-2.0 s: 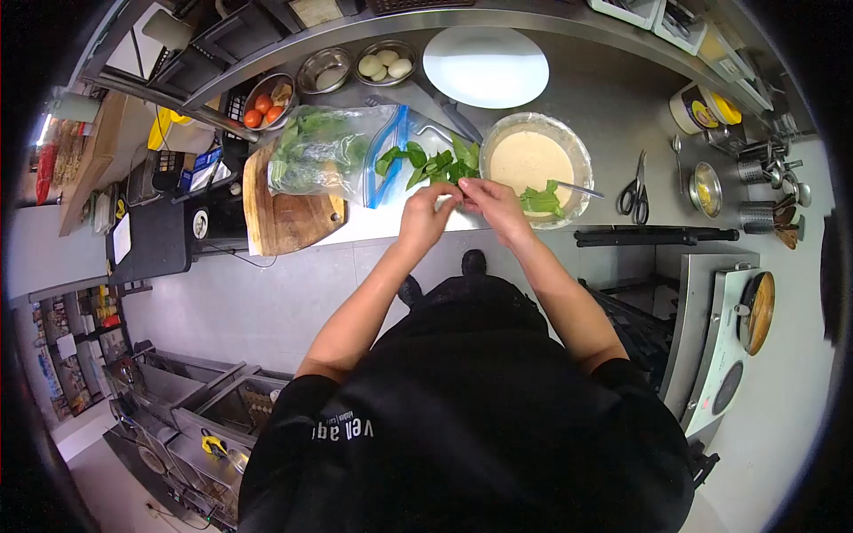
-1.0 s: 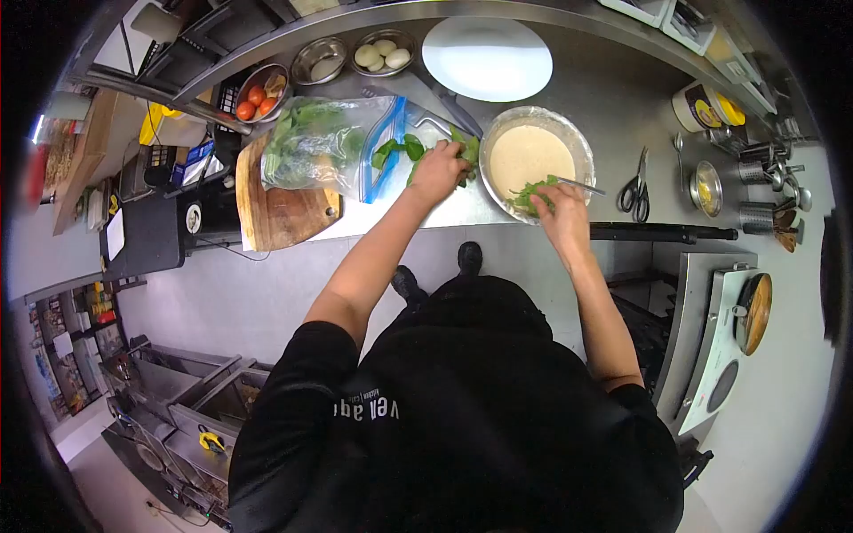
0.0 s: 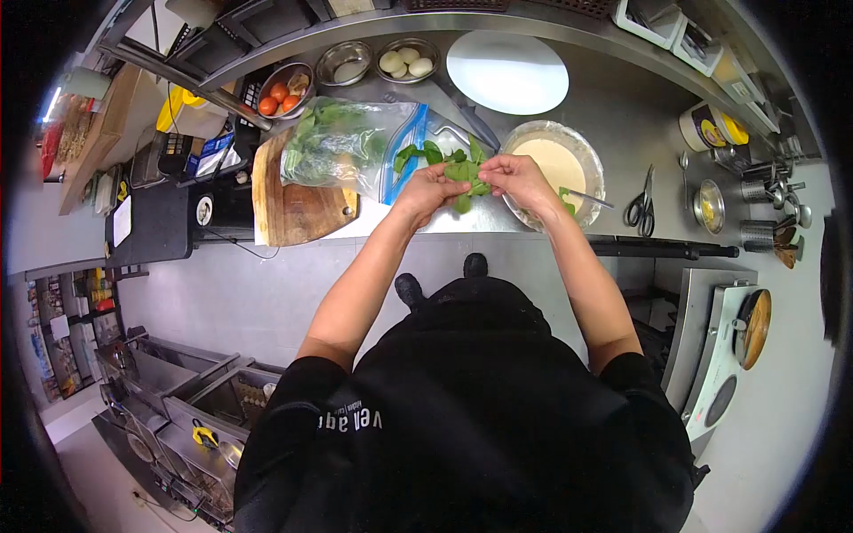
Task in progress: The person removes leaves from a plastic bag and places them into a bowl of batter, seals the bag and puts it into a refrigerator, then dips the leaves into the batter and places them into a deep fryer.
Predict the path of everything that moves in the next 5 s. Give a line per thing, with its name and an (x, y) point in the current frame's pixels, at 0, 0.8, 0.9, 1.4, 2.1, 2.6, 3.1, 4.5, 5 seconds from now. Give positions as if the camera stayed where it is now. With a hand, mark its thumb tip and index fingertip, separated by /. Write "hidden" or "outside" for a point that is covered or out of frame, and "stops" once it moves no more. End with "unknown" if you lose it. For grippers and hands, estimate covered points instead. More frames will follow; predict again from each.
green leafy sprig: (464, 179) (478, 179) (480, 180) (477, 186) (461, 188) (421, 159) hidden hidden hidden
large green leaf: (476, 149) (476, 149) (476, 149) (476, 149) (476, 149) (476, 149) hidden (459, 145) (472, 145)
left hand: (465, 186)/(466, 172) (482, 185)/(481, 176) (485, 186)/(483, 177) (481, 190)/(476, 176) (447, 216)/(441, 201) (420, 207)/(415, 191) (400, 213)/(398, 202) (453, 138)/(456, 122) (467, 142)/(463, 122)
right hand: (481, 175)/(481, 172) (501, 196)/(500, 187) (498, 200)/(496, 193) (491, 199)/(492, 200) (473, 201)/(476, 200) (430, 162)/(431, 161) (438, 143)/(439, 144) (473, 149)/(470, 147) (489, 150)/(487, 150)

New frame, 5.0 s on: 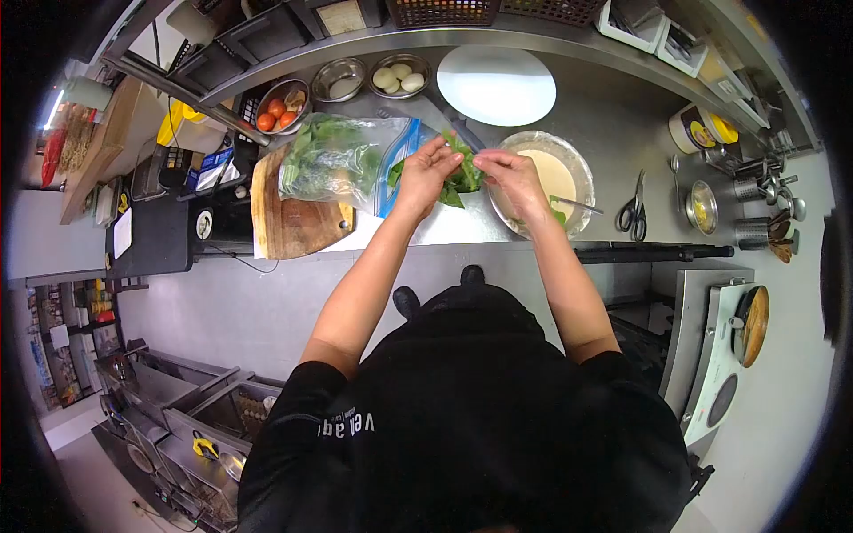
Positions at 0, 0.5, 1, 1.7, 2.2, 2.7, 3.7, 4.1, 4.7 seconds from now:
large green leaf: (462, 157) (475, 156) (489, 155) (525, 182) (552, 212) hidden hidden hidden hidden
broad green leaf: hidden hidden hidden (444, 179) (459, 176) (461, 179) (480, 176) (529, 201) (526, 219)
left hand: (456, 155)/(452, 135) (469, 158)/(464, 136) (480, 160)/(470, 144) (514, 176)/(510, 153) (470, 191)/(462, 182) (459, 173)/(456, 173) (464, 186)/(465, 182) (512, 201)/(514, 185) (441, 199)/(436, 204)
right hand: (477, 162)/(476, 162) (493, 167)/(494, 168) (515, 162)/(511, 161) (537, 177)/(541, 160) (563, 211)/(571, 187) (508, 173)/(506, 157) (490, 168)/(491, 164) (540, 199)/(544, 195) (531, 206)/(534, 196)

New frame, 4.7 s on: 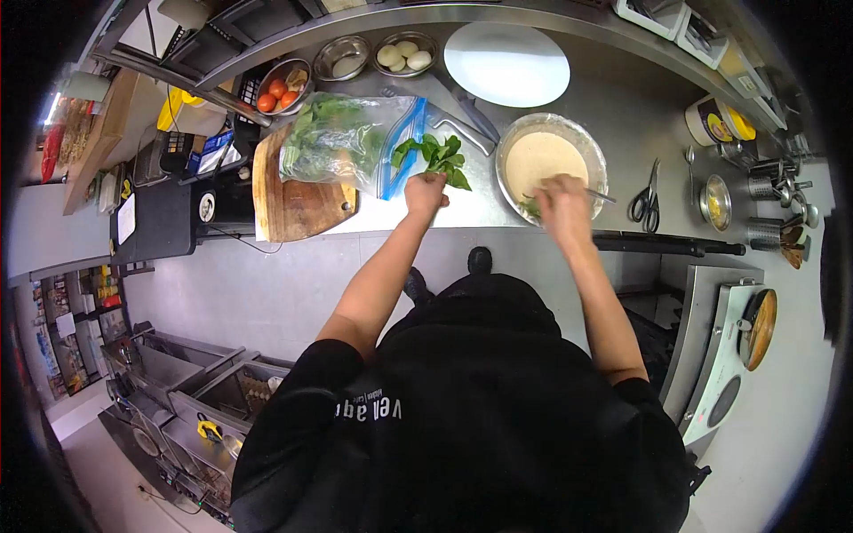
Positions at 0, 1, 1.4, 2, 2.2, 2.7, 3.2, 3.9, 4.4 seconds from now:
green leaf with stem: (453, 176) (433, 189) (393, 203) (437, 228) (450, 239) (526, 277) (482, 235) (399, 202) (453, 193)
left hand: (447, 181)/(442, 186) (417, 184)/(421, 186) (380, 196)/(393, 190) (445, 212)/(443, 207) (457, 223)/(458, 217) (534, 271)/(537, 266) (484, 225)/(488, 218) (391, 187)/(386, 171) (437, 177)/(437, 164)
right hand: (541, 192)/(545, 181) (443, 172)/(440, 175) (421, 176)/(422, 180) (450, 205)/(451, 205) (468, 216)/(462, 223) (577, 421)/(578, 421) (489, 227)/(488, 212) (405, 189)/(408, 169) (458, 184)/(454, 185)

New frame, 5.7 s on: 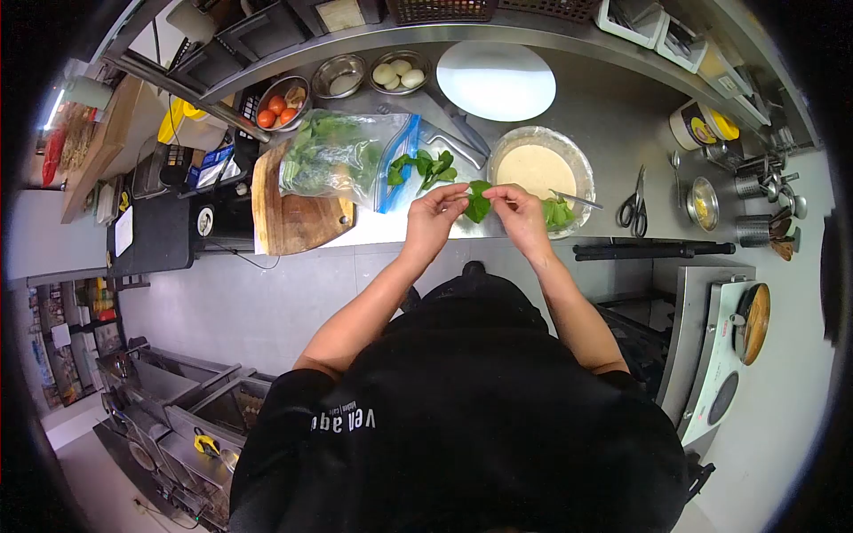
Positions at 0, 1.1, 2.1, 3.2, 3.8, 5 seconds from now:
green leaf with stem: (477, 201) (443, 193) (434, 192) stops
green leaf: hidden (443, 159) (434, 162) (478, 189) (539, 211) hidden
left hand: (465, 201)/(465, 187) (419, 213)/(415, 192) (414, 201)/(411, 185) (467, 210)/(477, 199) (428, 207)/(423, 195) (411, 216)/(409, 210)
right hand: (493, 199)/(487, 195) (449, 185)/(449, 185) (436, 160)/(435, 158) (490, 180)/(489, 176) (460, 198)/(466, 195) (436, 165)/(438, 159)

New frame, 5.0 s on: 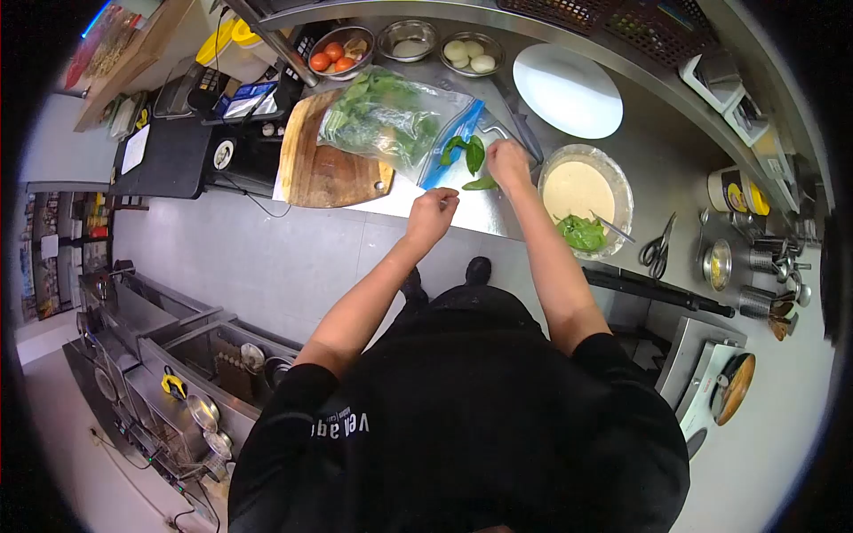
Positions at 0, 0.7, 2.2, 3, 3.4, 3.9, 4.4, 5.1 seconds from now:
clear zip bag of greens with blue seal: (399, 124) (399, 124) (399, 124) (399, 124) (395, 117) (394, 114) stops
green leaf with stem: (480, 184) (480, 184) (494, 180) (461, 173) hidden hidden hidden hidden
dark green leaf: (475, 155) (472, 147) (576, 225) hidden hidden hidden hidden hidden
left hand: (457, 200)/(455, 194) (460, 205)/(458, 201) (491, 178)/(487, 158) (467, 185)/(460, 165) (432, 170)/(434, 143) (429, 173)/(432, 146) (429, 170)/(425, 139) (442, 157)/(435, 129)
right hand: (490, 156)/(493, 150) (472, 145)/(477, 136) (578, 215)/(589, 206) (469, 159)/(465, 155) (442, 150)/(440, 144) (463, 164)/(463, 157) (381, 135)/(372, 123) (482, 134)/(476, 137)

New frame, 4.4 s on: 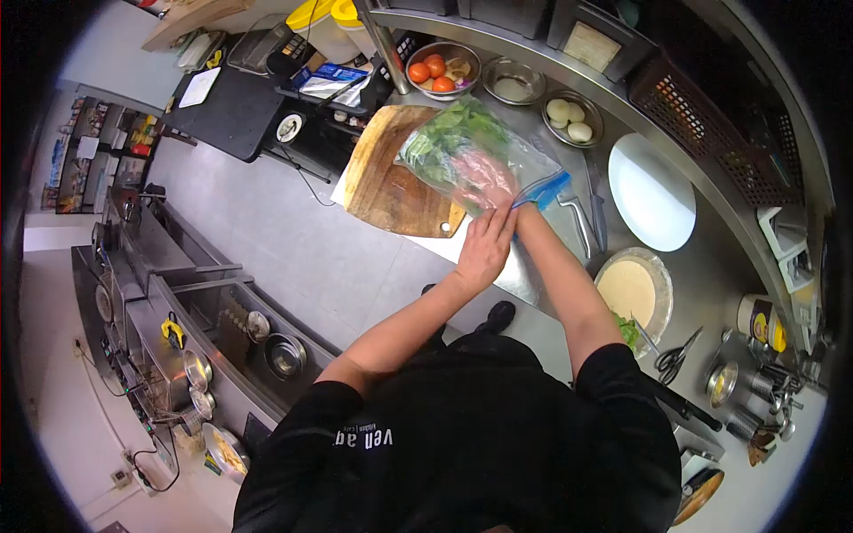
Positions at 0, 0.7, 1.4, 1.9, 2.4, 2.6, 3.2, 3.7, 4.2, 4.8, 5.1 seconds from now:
clear zip bag of greens with blue seal: (480, 160) (488, 163) (502, 183) (502, 183) (488, 178) (486, 178) (475, 166) (473, 160) (472, 157) (486, 161) (499, 177)
small green leafy sprig: hidden (556, 220) (584, 282) (562, 275) (535, 233) (501, 262) (533, 229) hidden hidden hidden hidden
round green leaf: hidden hidden hidden hidden hidden hidden hidden hidden hidden (553, 221) (572, 248)
left hand: (504, 238)/(512, 209) (522, 234)/(526, 206) (582, 264)/(581, 261) (565, 272)/(565, 253) (507, 236)/(514, 237) (494, 241)/(497, 235) (516, 249)/(529, 221) (500, 245)/(518, 218) (497, 242)/(503, 211) (512, 238)/(514, 211) (565, 257)/(566, 247)
right hand: (465, 181)/(459, 164) (565, 221)/(558, 219) (599, 274)/(589, 270) (576, 275)/(570, 271) (546, 224)/(547, 226) (525, 206)/(523, 206) (530, 221)/(528, 209) (498, 162)/(501, 137) (484, 132)/(492, 126) (556, 239)/(557, 236) (573, 277)/(577, 272)

